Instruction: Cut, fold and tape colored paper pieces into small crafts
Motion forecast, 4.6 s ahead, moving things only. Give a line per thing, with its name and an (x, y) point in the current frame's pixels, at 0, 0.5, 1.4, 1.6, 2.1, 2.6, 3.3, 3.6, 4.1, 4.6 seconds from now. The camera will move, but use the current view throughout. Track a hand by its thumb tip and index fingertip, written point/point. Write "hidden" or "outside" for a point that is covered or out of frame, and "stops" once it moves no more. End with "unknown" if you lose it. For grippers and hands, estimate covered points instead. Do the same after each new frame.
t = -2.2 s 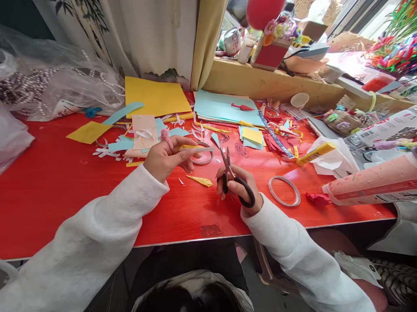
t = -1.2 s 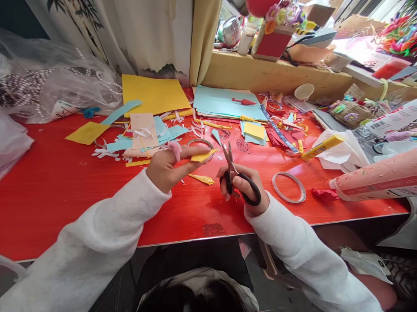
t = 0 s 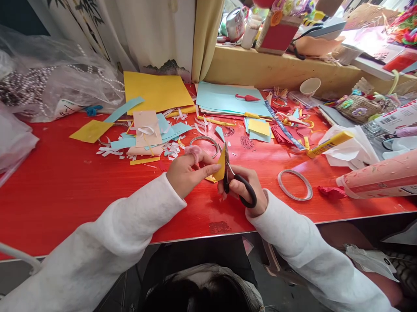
black-handled scissors: (231, 177) (229, 179) (229, 181) (229, 182) (229, 184) (225, 183) stops
folded yellow paper cone: (220, 166) (219, 166) (219, 166) (218, 167) (218, 171) (211, 174) (214, 177) stops
left hand: (221, 167)/(216, 169) (219, 165)/(216, 170) (219, 163)/(216, 170) (219, 161)/(216, 171) (219, 166)/(212, 174) (215, 168)/(205, 176) (216, 172)/(200, 178) stops
right hand: (227, 183)/(218, 178) (221, 184)/(217, 184) (213, 187)/(215, 184) (214, 188)/(219, 187) (217, 187)/(212, 186) (223, 190)/(215, 192) (221, 187)/(212, 188) (218, 186)/(212, 189) (216, 185)/(217, 191) (214, 186)/(217, 190)

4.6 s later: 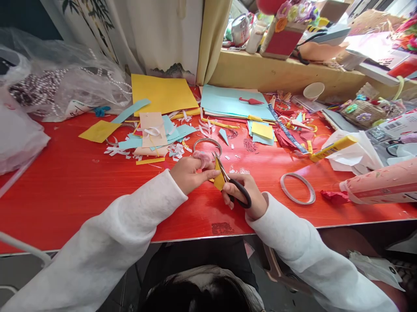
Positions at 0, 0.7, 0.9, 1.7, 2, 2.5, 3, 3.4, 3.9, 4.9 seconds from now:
black-handled scissors: (230, 182) (245, 171) (241, 173) (232, 186) (231, 188) (228, 189) (227, 190) (226, 189) (274, 189) (325, 185)
folded yellow paper cone: (219, 176) (208, 169) (199, 167) (200, 153) (200, 155) (200, 157) (198, 158) (197, 157) (167, 130) (240, 195)
left hand: (220, 172)/(206, 177) (213, 165)/(200, 168) (210, 163)/(198, 153) (208, 151)/(205, 143) (209, 155)/(208, 146) (208, 157)/(209, 148) (206, 157)/(207, 148) (205, 157)/(206, 150) (177, 128)/(178, 122) (220, 213)/(258, 210)
right hand: (218, 187)/(221, 191) (241, 168)/(231, 176) (242, 172)/(227, 178) (224, 194)/(218, 188) (219, 197)/(218, 192) (213, 199)/(222, 197) (213, 201)/(224, 200) (213, 200)/(224, 200) (255, 191)/(260, 187) (264, 194)/(246, 185)

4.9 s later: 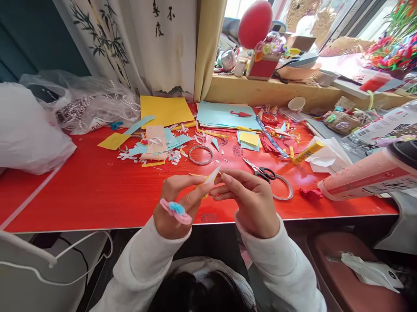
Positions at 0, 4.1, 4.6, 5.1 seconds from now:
folded yellow paper cone: (210, 180) (219, 197) (211, 199) (214, 202)
thin white tape backing strip: (212, 175) (217, 195) (209, 199) (212, 202)
right hand: (224, 178)/(217, 174) (220, 208)/(217, 212) (217, 211)/(212, 213) (218, 216)/(211, 214)

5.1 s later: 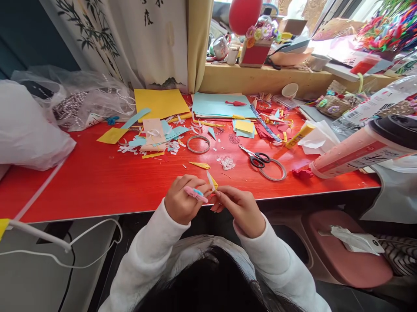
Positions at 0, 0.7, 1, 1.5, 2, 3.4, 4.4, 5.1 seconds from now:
folded yellow paper cone: (212, 182) (216, 183) (217, 184) (214, 185) (216, 191) stops
thin white tape backing strip: (210, 179) (216, 182) hidden hidden hidden (143, 173) stops
left hand: (208, 193)/(212, 186) (209, 195)/(214, 187) (210, 195)/(214, 188) (207, 193)/(210, 190) (145, 166)/(143, 166) (66, 297)/(135, 182) (185, 272)/(227, 239) (246, 279)/(256, 253)
right hand: (216, 194)/(210, 194) (218, 197)/(209, 194) (218, 198)/(208, 195) (216, 199)/(210, 197) (223, 202)/(219, 204) (197, 251)/(188, 220) unknown

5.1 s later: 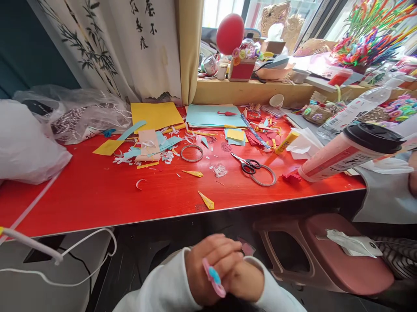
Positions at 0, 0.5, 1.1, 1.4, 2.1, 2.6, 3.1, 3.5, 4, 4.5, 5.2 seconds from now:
small light blue paper square: (235, 140) (235, 140) (235, 140) (235, 140) (231, 136) (233, 134) (239, 121) (209, 176) (190, 209) (187, 232) (197, 256)
left hand: (237, 287)/(246, 259) (204, 217)/(204, 201) (175, 170)/(171, 154) (175, 172)/(172, 157) (172, 172)/(168, 157) (173, 172)/(168, 157) (173, 172)/(169, 159) (194, 173)/(189, 159) (192, 185)/(190, 177) (189, 206)/(193, 205) (201, 226)/(204, 225)

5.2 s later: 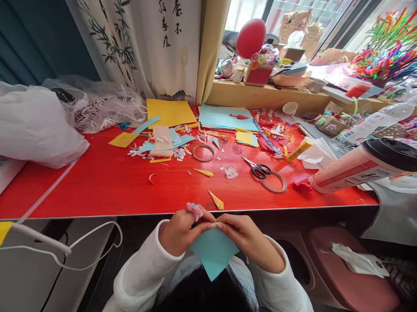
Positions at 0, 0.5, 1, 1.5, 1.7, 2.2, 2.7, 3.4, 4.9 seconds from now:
small light blue paper square: (214, 251) (216, 253) (218, 252) (221, 253) (221, 253) (219, 250) (224, 254) (222, 250) (220, 258)
left hand: (214, 223)/(217, 223) (213, 227)/(218, 228) (214, 227)/(217, 227) (219, 230)/(220, 228) (220, 229)/(221, 228) (216, 225)/(221, 226) (222, 226)/(225, 222) (220, 223)/(224, 227) (222, 229)/(218, 232)
right hand: (217, 224)/(211, 230) (219, 226)/(213, 231) (221, 227)/(215, 231) (224, 229)/(219, 231) (224, 229)/(218, 231) (222, 229)/(215, 229) (227, 225)/(221, 230) (225, 227)/(219, 228) (222, 236)/(219, 243)

